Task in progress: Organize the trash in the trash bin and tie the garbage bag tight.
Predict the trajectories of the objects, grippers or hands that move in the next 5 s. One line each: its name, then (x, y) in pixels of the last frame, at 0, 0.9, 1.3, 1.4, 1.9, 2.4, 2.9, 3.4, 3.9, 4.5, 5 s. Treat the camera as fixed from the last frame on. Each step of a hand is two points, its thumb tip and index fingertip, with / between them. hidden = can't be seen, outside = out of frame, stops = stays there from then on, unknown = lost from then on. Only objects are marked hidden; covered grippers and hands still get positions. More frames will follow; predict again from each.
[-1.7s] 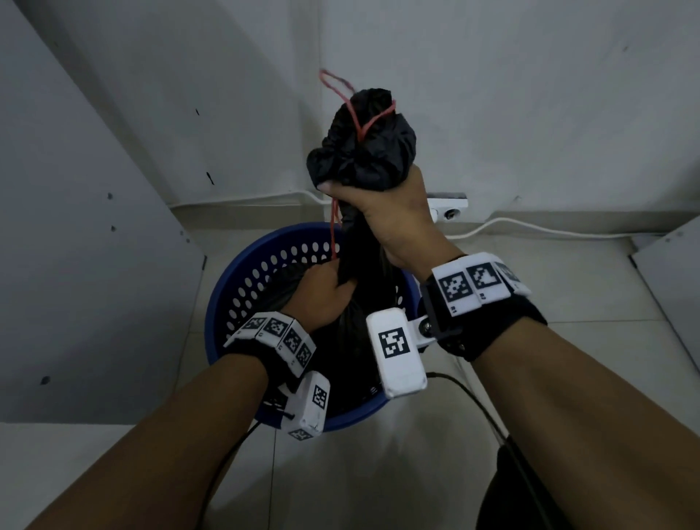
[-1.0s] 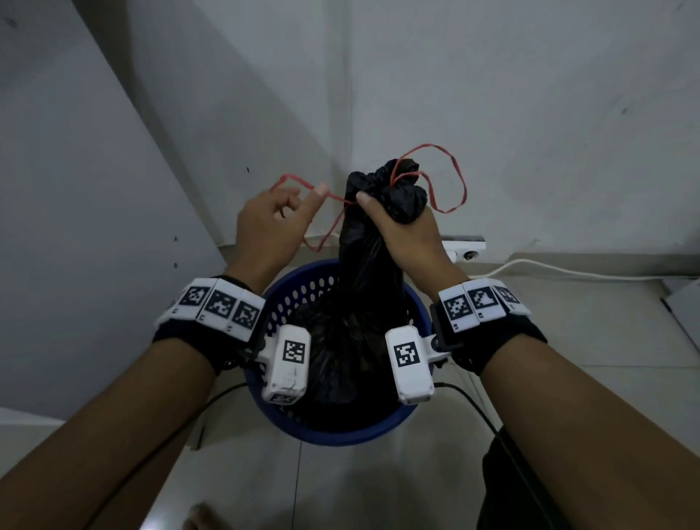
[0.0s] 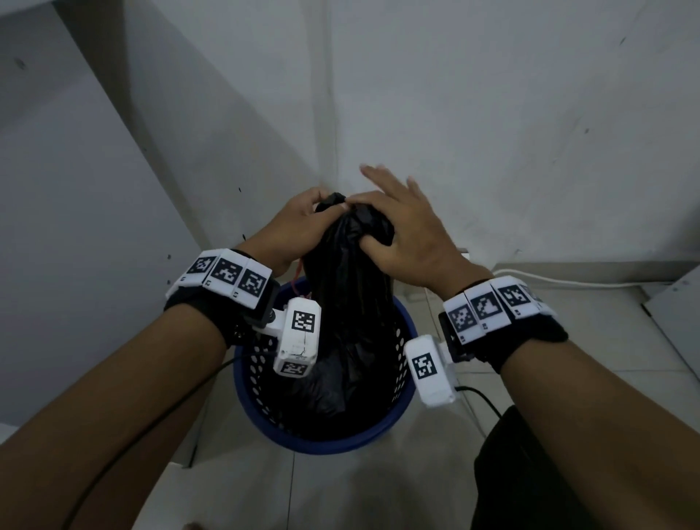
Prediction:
black garbage bag with red drawstring: (345, 317) (341, 331) (339, 341) (336, 346) (331, 354) (339, 361) (338, 367) (347, 378) (343, 372) (341, 363) (318, 359)
left hand: (347, 202)/(345, 206) (342, 244)/(336, 238) (338, 254)/(334, 261) (335, 277)/(333, 265) (337, 292)/(328, 305) (313, 323)/(327, 300) (341, 329)/(346, 311) (333, 319)/(327, 318) (332, 320)/(334, 311) (325, 312)/(337, 300) (332, 316)/(319, 308)
right hand: (364, 235)/(351, 199) (350, 220)/(363, 221) (340, 267)/(363, 277) (340, 264)/(368, 282) (341, 289)/(352, 294) (346, 329)/(336, 294) (345, 312)/(343, 310) (326, 336)/(333, 348) (331, 340)/(332, 344) (367, 341)/(353, 338) (344, 352)/(342, 363)

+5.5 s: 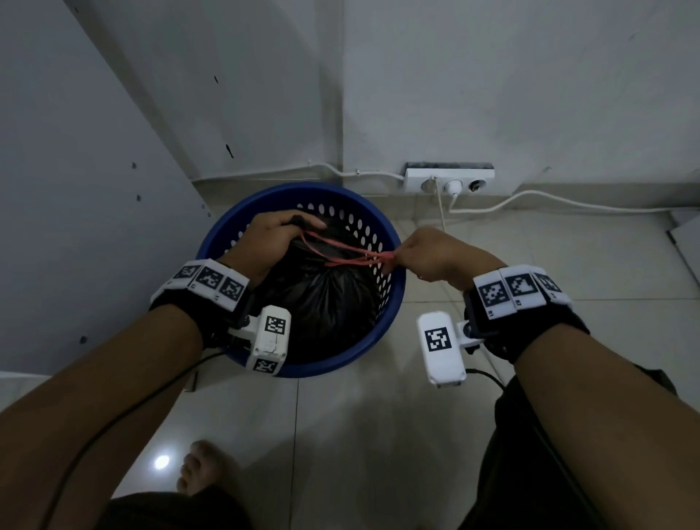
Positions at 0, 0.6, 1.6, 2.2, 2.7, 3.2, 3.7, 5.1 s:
black garbage bag with red drawstring: (319, 293) (343, 318) (356, 316) (343, 306) (344, 307) (359, 294) (366, 300) (360, 316)
left hand: (306, 231)/(324, 225) (337, 230)/(345, 254) (353, 232)/(352, 238) (330, 225)/(329, 228) (341, 274)/(355, 275) (354, 244)/(333, 225) (358, 226)/(347, 226) (344, 265)/(363, 274)
right hand: (383, 268)/(392, 276) (351, 208)/(355, 222) (375, 202)/(380, 236) (360, 228)/(366, 230) (367, 226)/(368, 228) (391, 219)/(373, 212) (354, 265)/(349, 259) (388, 197)/(382, 203)

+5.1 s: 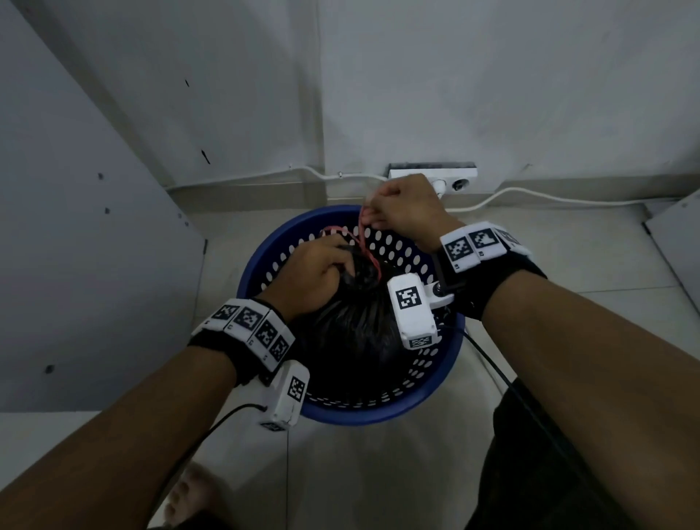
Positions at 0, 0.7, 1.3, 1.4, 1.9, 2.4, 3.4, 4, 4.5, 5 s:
black garbage bag with red drawstring: (350, 326) (362, 321) (369, 325) (366, 323) (359, 318) (366, 312) (371, 314) (380, 317) (374, 322) (355, 329)
left hand: (330, 273)/(351, 282) (363, 244)/(366, 243) (355, 246)/(344, 231) (352, 249)/(318, 210) (342, 250)/(356, 252) (358, 242)/(335, 264) (365, 243)/(371, 246) (378, 255)/(389, 248) (367, 245)/(381, 254) (334, 250)/(349, 267)
right hand: (373, 201)/(367, 208) (365, 205)/(364, 212) (367, 275)/(368, 266) (372, 271)/(376, 263) (383, 258)/(397, 257) (396, 230)/(408, 200) (385, 264)/(402, 268) (382, 244)/(385, 253) (397, 218)/(386, 253) (359, 263)/(350, 262)

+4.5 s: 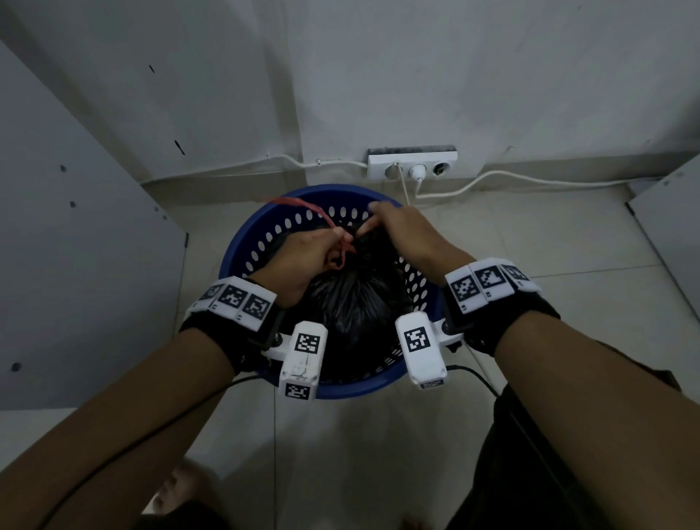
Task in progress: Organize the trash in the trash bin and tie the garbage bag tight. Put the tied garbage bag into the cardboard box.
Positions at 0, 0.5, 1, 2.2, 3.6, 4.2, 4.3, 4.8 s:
black garbage bag with red drawstring: (350, 308) (331, 316) (322, 322) (303, 316) (276, 235) (210, 58) outside hidden
left hand: (340, 231)/(356, 240) (307, 237)/(323, 254) (308, 262)/(310, 271) (264, 285)/(263, 305) (195, 240)/(212, 259) (163, 194)/(175, 219) (125, 185)/(146, 213) unknown
right hand: (368, 202)/(360, 238) (333, 249)/(324, 249) (327, 252)/(309, 240) (347, 226)/(348, 225) (284, 106)/(285, 93) outside outside unknown

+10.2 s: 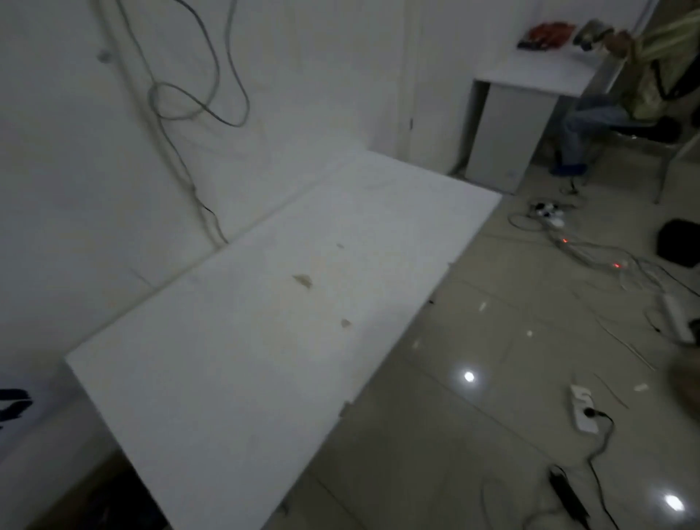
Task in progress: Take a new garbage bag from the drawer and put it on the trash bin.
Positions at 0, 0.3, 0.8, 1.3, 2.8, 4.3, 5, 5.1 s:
white desk drawer: hidden hidden hidden hidden (466, 259) (493, 253) (489, 243) (484, 245)
folded black garbage bag: hidden hidden hidden hidden hidden (482, 255) (485, 196) (480, 197)

